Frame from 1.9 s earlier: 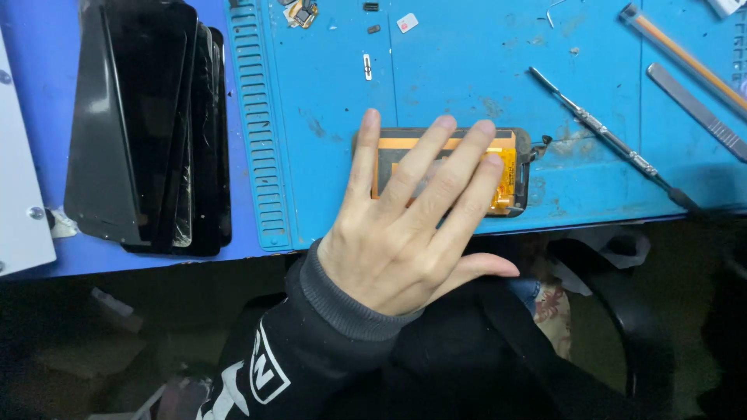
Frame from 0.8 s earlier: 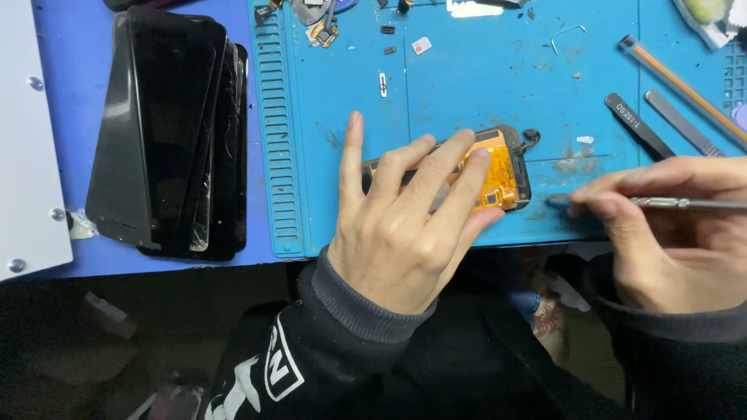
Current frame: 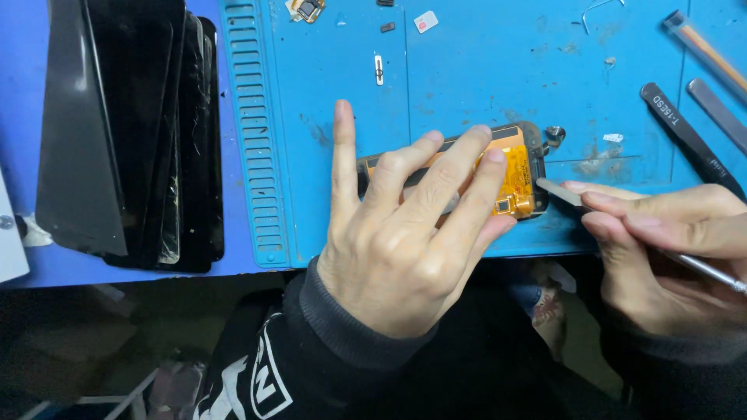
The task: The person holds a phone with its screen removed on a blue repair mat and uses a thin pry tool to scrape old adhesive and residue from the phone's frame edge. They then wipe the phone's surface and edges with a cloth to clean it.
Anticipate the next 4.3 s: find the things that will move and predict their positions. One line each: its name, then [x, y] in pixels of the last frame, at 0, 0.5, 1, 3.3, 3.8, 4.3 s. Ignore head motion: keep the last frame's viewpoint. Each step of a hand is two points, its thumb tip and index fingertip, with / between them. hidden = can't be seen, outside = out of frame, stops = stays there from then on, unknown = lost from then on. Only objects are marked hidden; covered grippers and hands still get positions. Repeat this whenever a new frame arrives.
thin silver pry tool: [670, 251] [659, 254] [660, 260] [690, 98] [719, 90] [719, 90]
black curved tweezers: [698, 149] [698, 149] [698, 149] [698, 149] [691, 147] [739, 178]
right hand: [607, 206]/[614, 223] [598, 213]/[635, 218] [587, 213]/[612, 219] [723, 140]/[725, 130] [696, 169]/[690, 132] outside/[690, 142]

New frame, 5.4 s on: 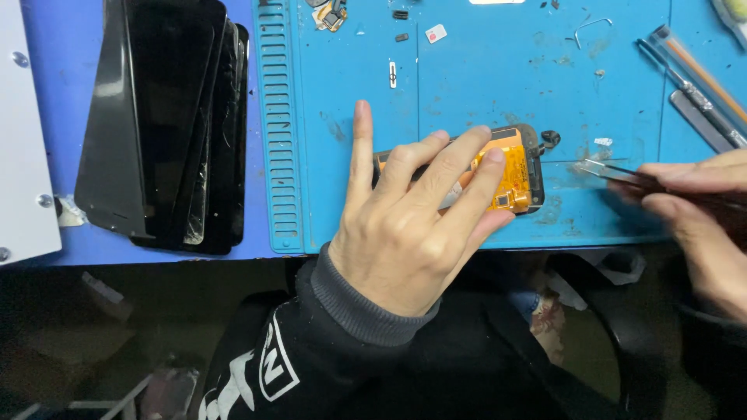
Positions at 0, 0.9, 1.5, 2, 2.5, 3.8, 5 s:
black curved tweezers: [683, 191] [652, 191] [647, 227] [647, 205] [652, 196] [644, 146] [683, 160]
curled black adhesive strip: [549, 140] [549, 140] [547, 140] [546, 145] [545, 144] [544, 123] [554, 137]
right hand: [666, 198]/[659, 172] [599, 183]/[607, 183] [595, 189]/[577, 196] [597, 179]/[621, 185] [612, 179]/[642, 179] [605, 150]/[631, 149] [662, 187]/[673, 174]

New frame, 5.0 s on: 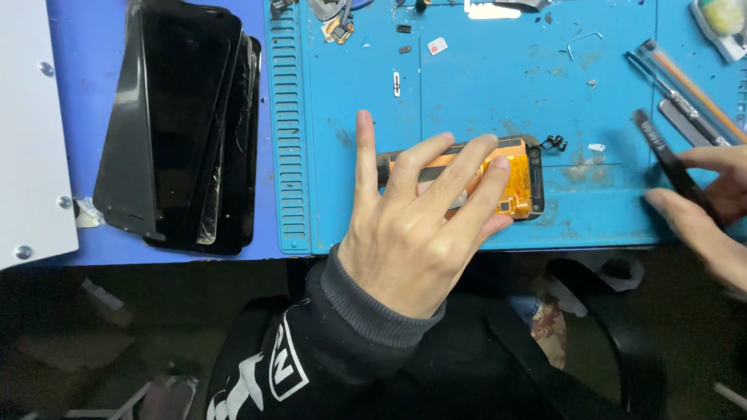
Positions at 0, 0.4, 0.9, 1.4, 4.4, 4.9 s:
phone screen panel with orange backing: [460, 186] [465, 184] [461, 181] [463, 180] [518, 195] [502, 182]
black curved tweezers: [675, 169] hidden hidden hidden [672, 131] [672, 131]
curled black adhesive strip: [554, 142] [554, 142] [537, 131] hidden hidden hidden
left hand: [501, 226]/[502, 164] [505, 226]/[506, 162] [503, 220]/[494, 159] [504, 219]/[496, 160] [520, 224]/[556, 148] [505, 212]/[530, 140]
right hand: [655, 195]/[665, 182] [569, 171]/[577, 115] [554, 128]/[555, 120] [583, 146]/[553, 115] unknown

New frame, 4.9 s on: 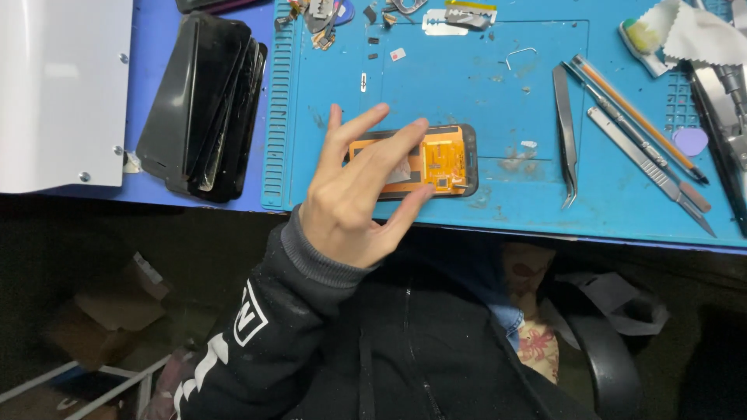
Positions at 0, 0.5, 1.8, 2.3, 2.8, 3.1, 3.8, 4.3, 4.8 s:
phone screen panel with orange backing: [412, 162] [408, 175] [429, 180] [430, 173] [440, 168] [444, 170] [438, 171] stops
black curved tweezers: [566, 132] [566, 132] [566, 132] [577, 135] [597, 184] [587, 196] [566, 199] [566, 209] [564, 205]
left hand: [425, 193]/[421, 126] [429, 207]/[421, 119] [430, 221]/[451, 200] [451, 235]/[467, 216] [470, 214]/[484, 195] [471, 210]/[490, 197] [474, 206]/[484, 203] [469, 210]/[485, 205] [465, 210]/[484, 205]

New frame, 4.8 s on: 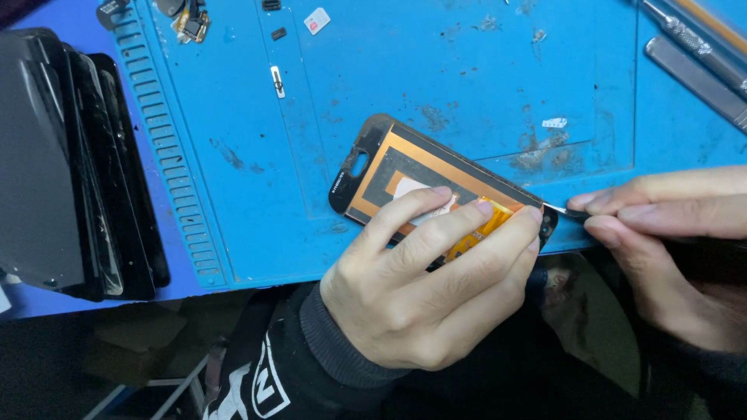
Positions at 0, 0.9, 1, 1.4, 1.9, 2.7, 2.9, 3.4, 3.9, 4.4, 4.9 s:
phone screen panel with orange backing: [441, 199] [435, 205] [435, 204] [433, 205] [433, 204] [433, 202] [432, 202] [432, 204] [433, 207] [431, 208] [424, 223]
black curved tweezers: [668, 236] [669, 239] [670, 238] [669, 243] [667, 239] [671, 231] [671, 233] [681, 218] [667, 225] [665, 244] [648, 215]
left hand: [499, 263]/[529, 252] [490, 267]/[526, 248] [491, 268]/[526, 250] [498, 267]/[521, 251] [492, 266]/[522, 250] [491, 270]/[524, 247] [490, 270]/[524, 248] [501, 277]/[520, 256] [500, 282]/[519, 256] [499, 286]/[520, 260] [494, 297]/[516, 266]
right hand: [602, 220]/[645, 214] [600, 216]/[640, 211] [600, 217]/[640, 213] [592, 220]/[634, 215] [601, 217]/[641, 201] [610, 220]/[653, 221] [607, 220]/[630, 229] [621, 208]/[642, 205] [610, 215]/[639, 203] [597, 216]/[639, 225] [586, 180]/[625, 178]

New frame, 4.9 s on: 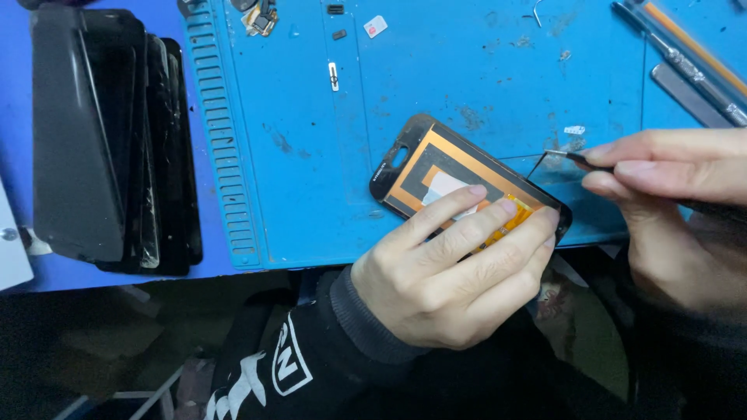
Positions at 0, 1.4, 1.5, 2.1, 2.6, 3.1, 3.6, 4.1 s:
phone screen panel with orange backing: [470, 195] [427, 223] [428, 225] [423, 204] [411, 190] stops
black curved tweezers: [665, 192] hidden hidden [712, 178] [745, 237] [626, 134] [601, 145] [601, 145]
thin black adhesive strip: [537, 165] hidden hidden [551, 143] hidden hidden hidden hidden
left hand: [527, 267]/[547, 240] [441, 275]/[459, 248] [440, 276]/[459, 248] [472, 305]/[470, 232] [476, 254]/[521, 187] [393, 279]/[418, 233] [487, 378]/[487, 367] outside
right hand: [598, 177]/[636, 173] outside/[718, 116] outside/[717, 117] [676, 160]/[693, 163] [591, 206]/[646, 202] [618, 164]/[630, 109] [529, 314]/[511, 250] [533, 349]/[517, 336]

